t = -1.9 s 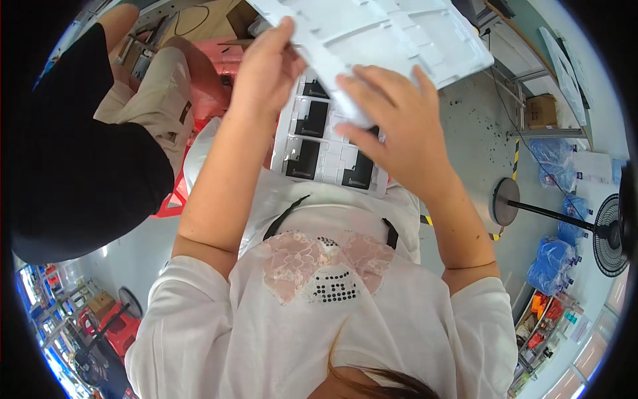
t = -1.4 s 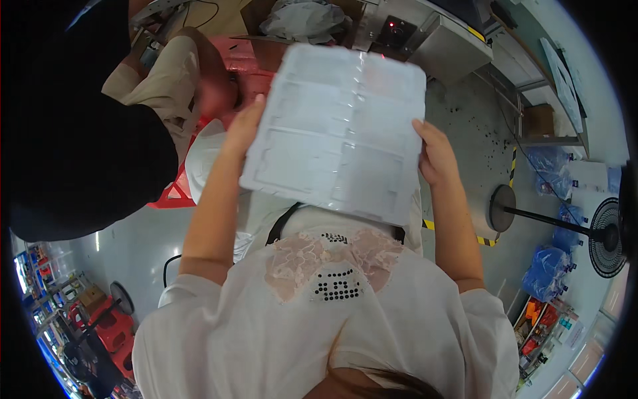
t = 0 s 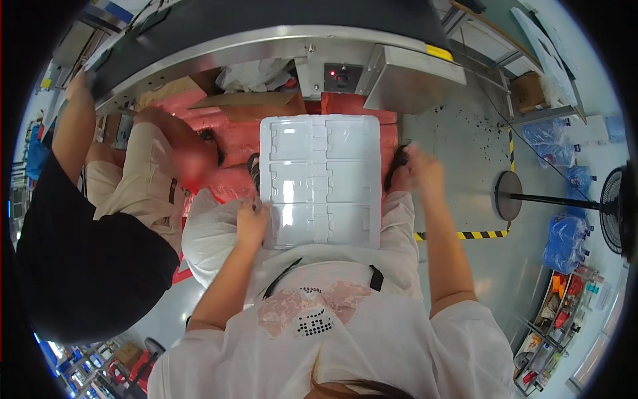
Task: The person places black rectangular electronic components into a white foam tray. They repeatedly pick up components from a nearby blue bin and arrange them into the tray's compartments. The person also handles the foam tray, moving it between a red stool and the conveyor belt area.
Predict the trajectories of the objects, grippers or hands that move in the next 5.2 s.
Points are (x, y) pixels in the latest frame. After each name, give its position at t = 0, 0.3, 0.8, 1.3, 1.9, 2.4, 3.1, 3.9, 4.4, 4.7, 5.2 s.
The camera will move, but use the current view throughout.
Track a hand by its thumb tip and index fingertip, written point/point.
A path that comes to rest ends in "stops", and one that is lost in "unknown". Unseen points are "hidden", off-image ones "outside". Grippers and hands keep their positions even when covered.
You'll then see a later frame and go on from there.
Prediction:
black L-shaped component: hidden hidden outside (354, 146) (345, 143) (347, 138) stops
black L-shaped component: hidden hidden hidden hidden hidden outside (409, 76) (350, 178) stops
black L-shaped component: hidden hidden hidden hidden hidden outside (273, 82) (298, 177) (290, 179) stops
black L-shaped component: hidden hidden hidden hidden hidden hidden hidden hidden outside outside (362, 74)
black L-shaped component: hidden hidden hidden hidden hidden hidden hidden hidden outside (235, 49) (265, 153)
left hand: (265, 205)/(258, 198) (263, 204)/(255, 195) outside outside (290, 125)/(294, 116) (280, 110)/(276, 92) outside (299, 171)/(299, 153) outside outside outside
right hand: (415, 145)/(413, 162) (460, 6)/(464, 12) outside (364, 142)/(360, 140) (345, 161)/(343, 139) (447, 61)/(434, 56) (438, 70)/(427, 48) (355, 204)/(347, 185) outside outside (379, 75)/(379, 45)

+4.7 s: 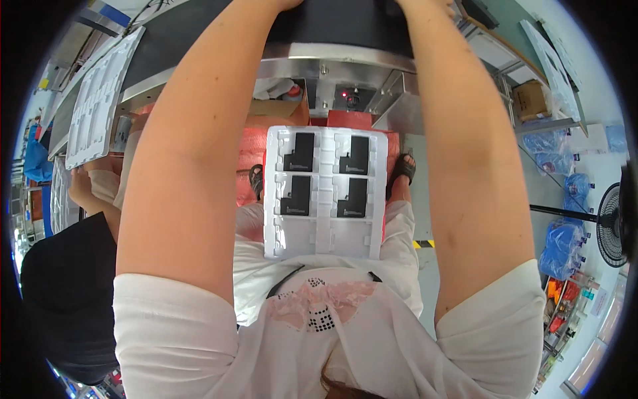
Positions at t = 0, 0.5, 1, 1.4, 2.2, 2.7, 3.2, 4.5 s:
white compartment tray: (102, 98) (102, 98) (102, 98) (102, 98) (251, 62) (297, 206) (326, 206) (376, 254)
black L-shaped component: (381, 13) (387, 107) (354, 241) (354, 236) (355, 236) hidden hidden hidden
black L-shaped component: (246, 60) (274, 174) (294, 237) (297, 244) (291, 249) stops
left hand: outside outside (299, 215)/(301, 210) (301, 222)/(290, 199) (220, 120)/(237, 101) (226, 204)/(240, 207) (273, 196)/(268, 201) (353, 220)/(347, 218)
right hand: outside (407, 112)/(409, 79) (361, 239)/(361, 225) (362, 256)/(352, 248) (368, 244)/(366, 240) (374, 206)/(373, 211) (382, 204)/(392, 215) (443, 249)/(434, 242)

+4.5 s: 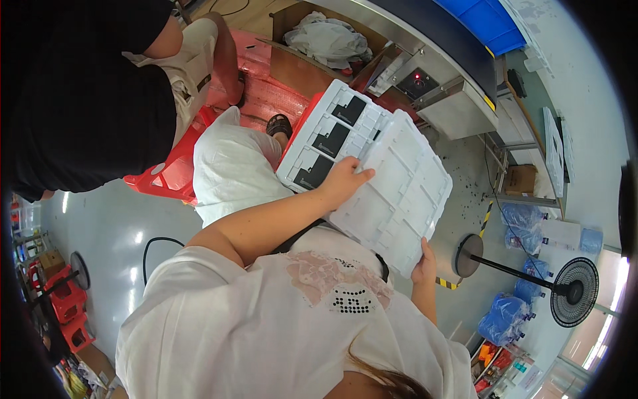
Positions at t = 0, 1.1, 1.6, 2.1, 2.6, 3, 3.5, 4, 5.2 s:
white compartment tray: (339, 143) (339, 148) (332, 140) (316, 132) (310, 135) (307, 136) (308, 142) (310, 135) (372, 163)
white compartment tray: (396, 192) (439, 224) (444, 229) (443, 229) (419, 196) (401, 179) (398, 176) (423, 196) (457, 231)
black L-shaped component: hidden (382, 137) (378, 136) (367, 128) (364, 122) (357, 128) (360, 136) (359, 120) (406, 140)
black L-shaped component: (351, 110) (346, 108) (349, 99) (340, 88) (333, 84) (331, 86) (335, 92) (327, 88) (371, 123)
black L-shaped component: hidden (363, 164) (354, 159) (334, 151) (325, 153) (321, 158) (323, 162) (328, 149) (395, 169)
black L-shaped component: (333, 139) (325, 132) (321, 120) (302, 110) (293, 112) (290, 112) (293, 116) (292, 117) (358, 152)
black L-shaped component: hidden (341, 194) (325, 187) (295, 181) (284, 191) (280, 195) (281, 197) (290, 187) (382, 200)
black L-shaped component: (315, 172) (302, 164) (289, 151) (265, 143) (259, 150) (253, 150) (256, 150) (257, 157) (347, 188)
left hand: (373, 172)/(364, 172) (293, 156)/(279, 146) (265, 140)/(267, 133) (243, 134)/(249, 127) (240, 145)/(250, 139) (235, 143)/(244, 136) (237, 139)/(246, 133) (237, 154)/(245, 146) (329, 191)/(328, 196)
right hand: (426, 239)/(417, 233) (433, 270)/(435, 259) (438, 271)/(438, 257) (439, 269)/(441, 257) (427, 229)/(428, 214) (411, 200)/(408, 190) (409, 198)/(415, 193) (438, 218)/(435, 213) (448, 273)/(445, 262)

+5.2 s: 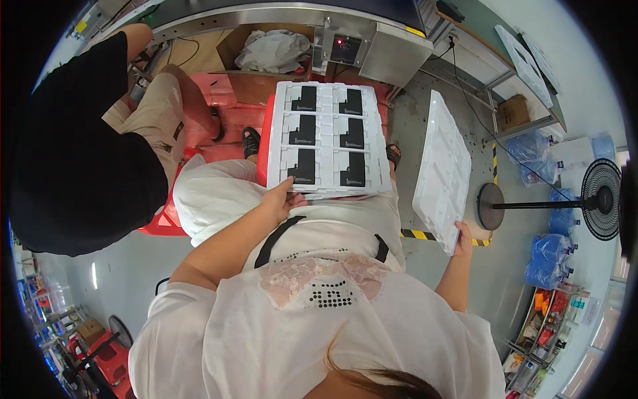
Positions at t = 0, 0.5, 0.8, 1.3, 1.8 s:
white compartment tray: (444, 172) (441, 164) (412, 164) (323, 131) (308, 134)
black L-shaped component: (303, 167) (305, 169) (316, 177) hidden hidden
left hand: (291, 177)/(295, 183) (280, 161)/(270, 166) (293, 176)/(280, 174) (274, 159)/(279, 161) (255, 153)/(254, 148)
right hand: (457, 223)/(451, 214) (454, 218)/(448, 208) (446, 211)/(439, 200) (372, 150)/(376, 140) (347, 166)/(359, 161)

